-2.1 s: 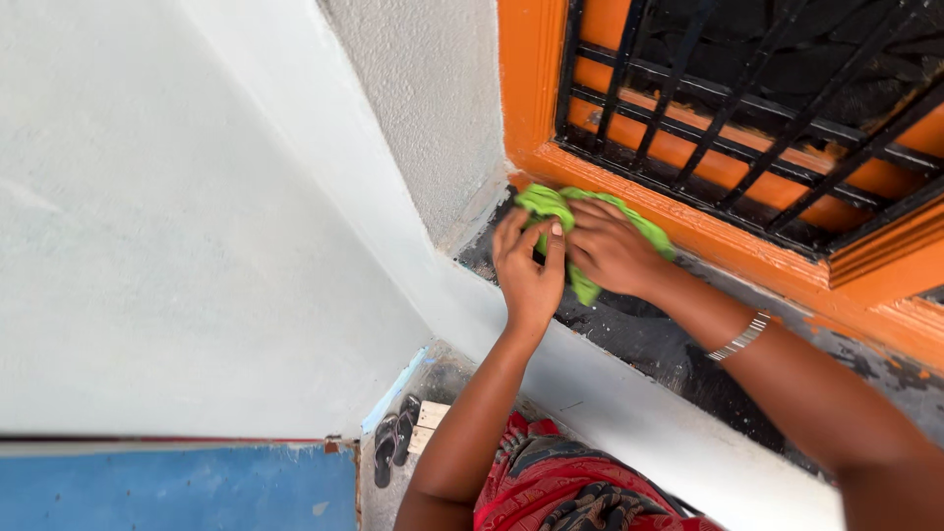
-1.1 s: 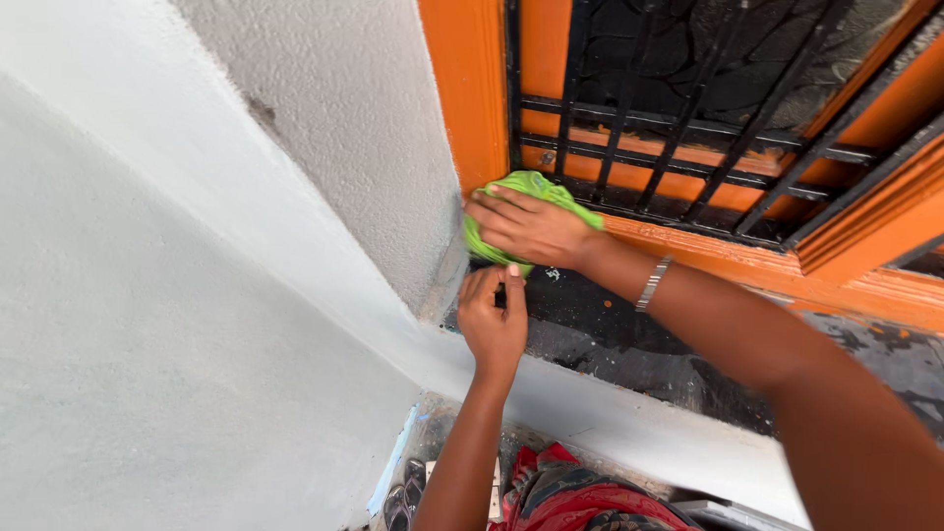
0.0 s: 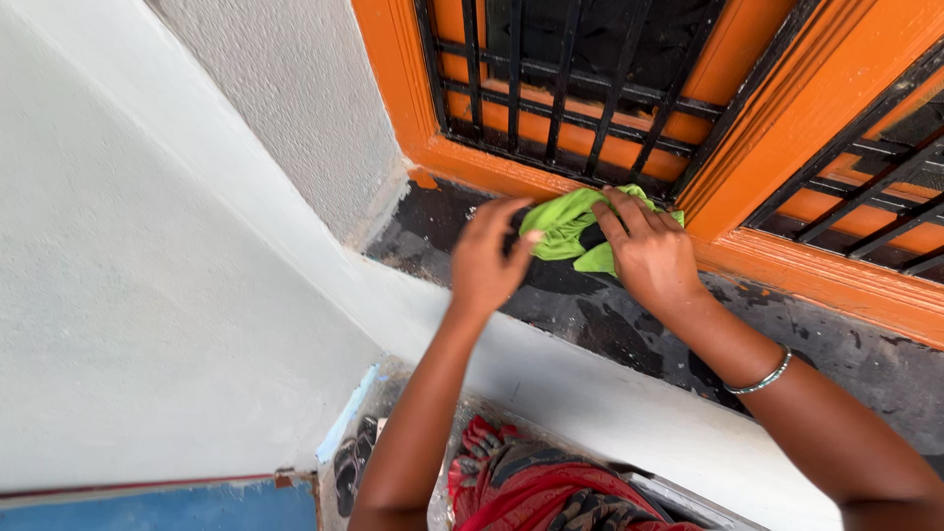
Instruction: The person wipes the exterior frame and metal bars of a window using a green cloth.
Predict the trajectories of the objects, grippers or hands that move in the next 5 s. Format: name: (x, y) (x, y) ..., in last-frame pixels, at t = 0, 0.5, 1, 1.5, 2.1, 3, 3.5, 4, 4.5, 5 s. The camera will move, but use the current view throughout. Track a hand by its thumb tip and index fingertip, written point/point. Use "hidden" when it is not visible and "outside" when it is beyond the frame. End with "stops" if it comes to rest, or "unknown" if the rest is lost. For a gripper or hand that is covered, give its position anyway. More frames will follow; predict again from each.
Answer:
green cloth: (593, 229) (624, 235) (557, 202) (537, 199) (593, 225) (517, 203) (486, 168) (472, 148) (442, 48) (443, 95)
left hand: (534, 236)/(522, 206) (554, 207)/(564, 183) (471, 167)/(480, 148) (482, 177)/(495, 155) (540, 222)/(578, 198) (456, 167)/(449, 140) (430, 139)/(410, 107) (455, 111)/(434, 83) (433, 8)/outside (446, 65)/(411, 22)
right hand: (618, 233)/(601, 205) (621, 237)/(605, 199) (541, 200)/(522, 161) (530, 197)/(520, 163) (636, 237)/(636, 205) (480, 194)/(475, 170) (454, 204)/(454, 201) (450, 228)/(453, 223) (471, 185)/(471, 183) (472, 183)/(473, 185)

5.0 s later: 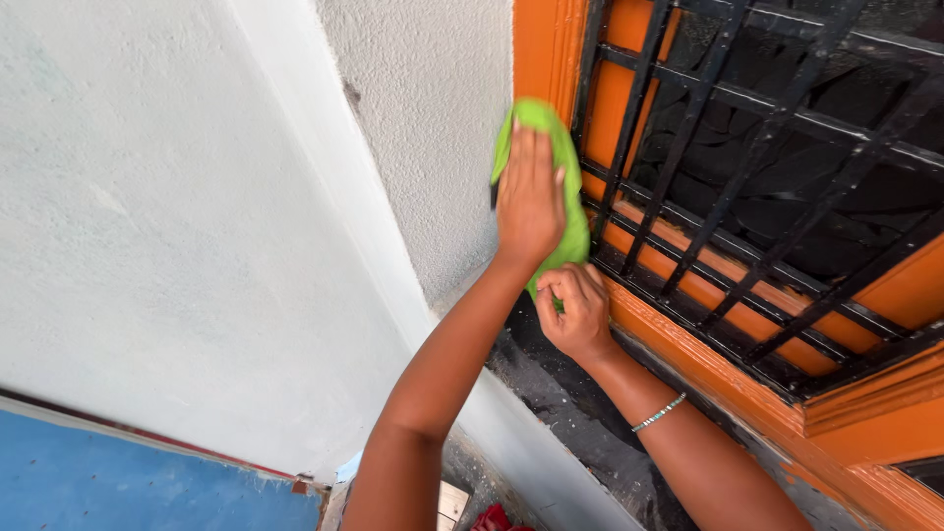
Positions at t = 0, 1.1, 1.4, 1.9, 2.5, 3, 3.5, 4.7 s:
green cloth: (546, 195) (537, 213) (536, 215) (535, 217) (532, 215) (556, 105) (526, 228) (550, 191)
left hand: (558, 171)/(540, 129) (526, 192)/(534, 141) (525, 197)/(534, 142) (524, 197)/(527, 147) (521, 197)/(528, 147) (581, 70)/(585, 20) (534, 236)/(552, 206) (572, 132)/(564, 125)

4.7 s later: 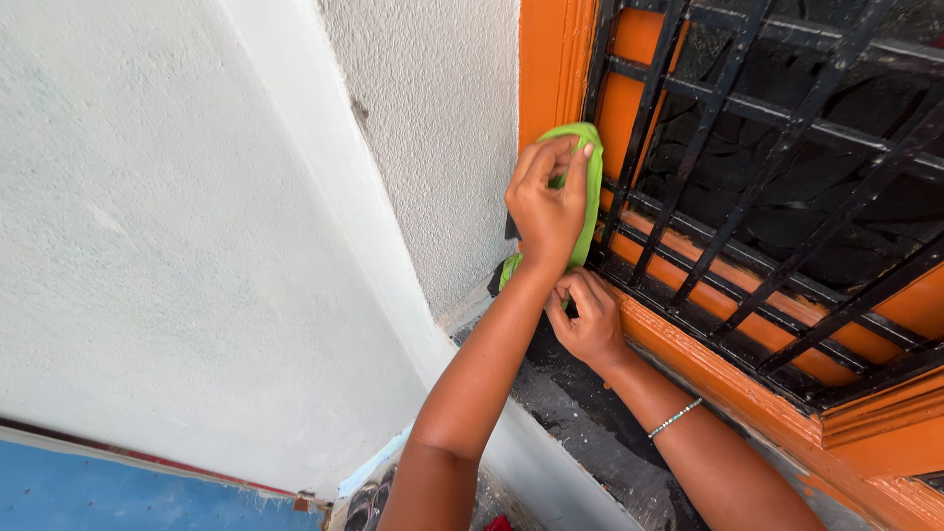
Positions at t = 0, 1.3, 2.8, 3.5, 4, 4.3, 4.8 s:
green cloth: (563, 204) hidden (526, 280) (544, 262) (547, 262) (539, 262) (529, 247)
right hand: (551, 289)/(558, 291) (546, 301)/(542, 296) (552, 295)/(553, 287) (552, 310)/(559, 297) (550, 303)/(556, 294) (545, 310)/(548, 296) (542, 309)/(546, 286)

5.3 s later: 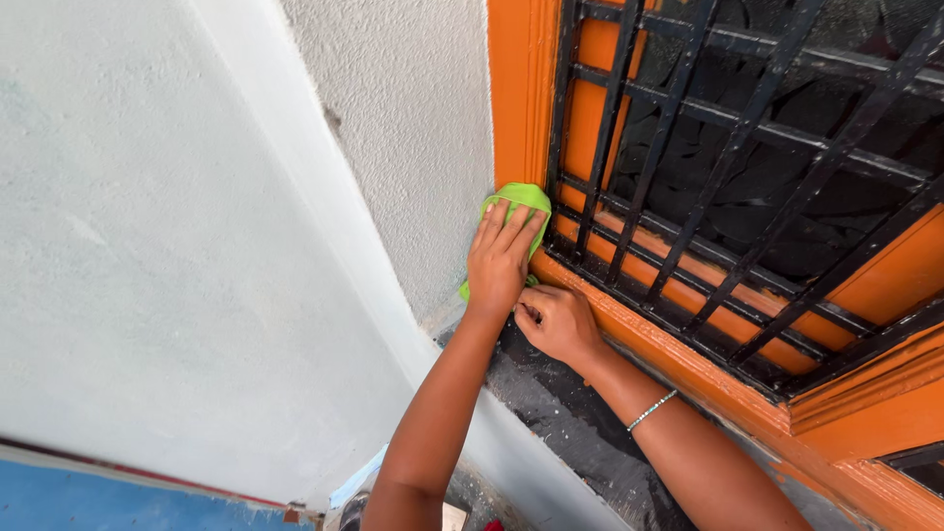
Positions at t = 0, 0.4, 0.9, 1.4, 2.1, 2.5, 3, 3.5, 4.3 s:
green cloth: (510, 233) (507, 272) (502, 219) (523, 211) (515, 255) (530, 329) (542, 152) (520, 244) (514, 283)
left hand: (526, 238)/(538, 211) (491, 244)/(489, 229) (542, 209)/(522, 172) (570, 189)/(550, 153) (544, 266)/(526, 223) (541, 301)/(534, 270) (594, 107)/(590, 54) (536, 252)/(542, 217) (542, 292)/(521, 255)
right hand: (518, 306)/(523, 305) (520, 288)/(530, 255) (522, 285)/(531, 246) (537, 280)/(563, 231) (538, 281)/(552, 238) (544, 280)/(554, 244) (546, 281)/(562, 243) (551, 284)/(555, 257) (556, 280)/(560, 262)

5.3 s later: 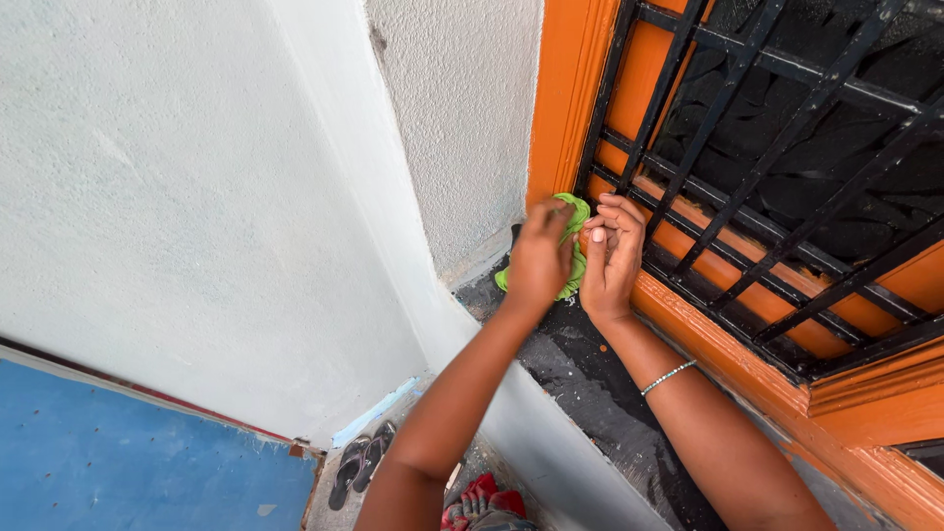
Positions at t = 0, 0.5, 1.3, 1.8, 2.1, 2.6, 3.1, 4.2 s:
green cloth: (552, 248) (553, 248) (551, 252) (549, 254) (551, 249) (552, 253) (550, 250) (556, 210)
left hand: (569, 235)/(565, 205) (572, 230)/(568, 202) (549, 238)/(566, 205) (544, 234)/(567, 210) (558, 233)/(571, 210) (554, 240)/(578, 219) (543, 228)/(548, 202) (588, 210)/(582, 165)
right hand: (598, 228)/(600, 210) (592, 228)/(594, 211) (602, 224)/(604, 205) (598, 225)/(599, 208) (594, 225)/(595, 208) (593, 225)/(591, 208) (588, 224)/(587, 208) (585, 236)/(589, 229)

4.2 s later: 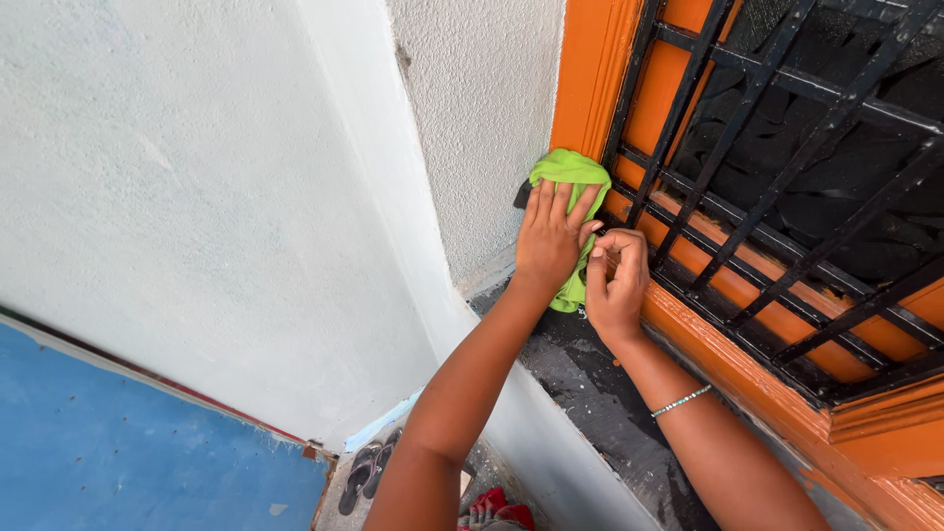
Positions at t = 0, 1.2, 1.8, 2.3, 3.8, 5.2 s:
green cloth: (568, 221) (586, 224) (582, 227) (583, 234) (592, 221) (582, 228)
left hand: (599, 222)/(594, 178) (608, 181)/(621, 141) (587, 171)/(610, 137) (628, 205)/(653, 152) (641, 243)/(631, 146) (646, 263)/(647, 188)
right hand: (597, 248)/(601, 242) (586, 263)/(584, 255) (577, 266)/(575, 254) (573, 258)/(569, 260) (565, 268)/(568, 265) (542, 280)/(554, 248)

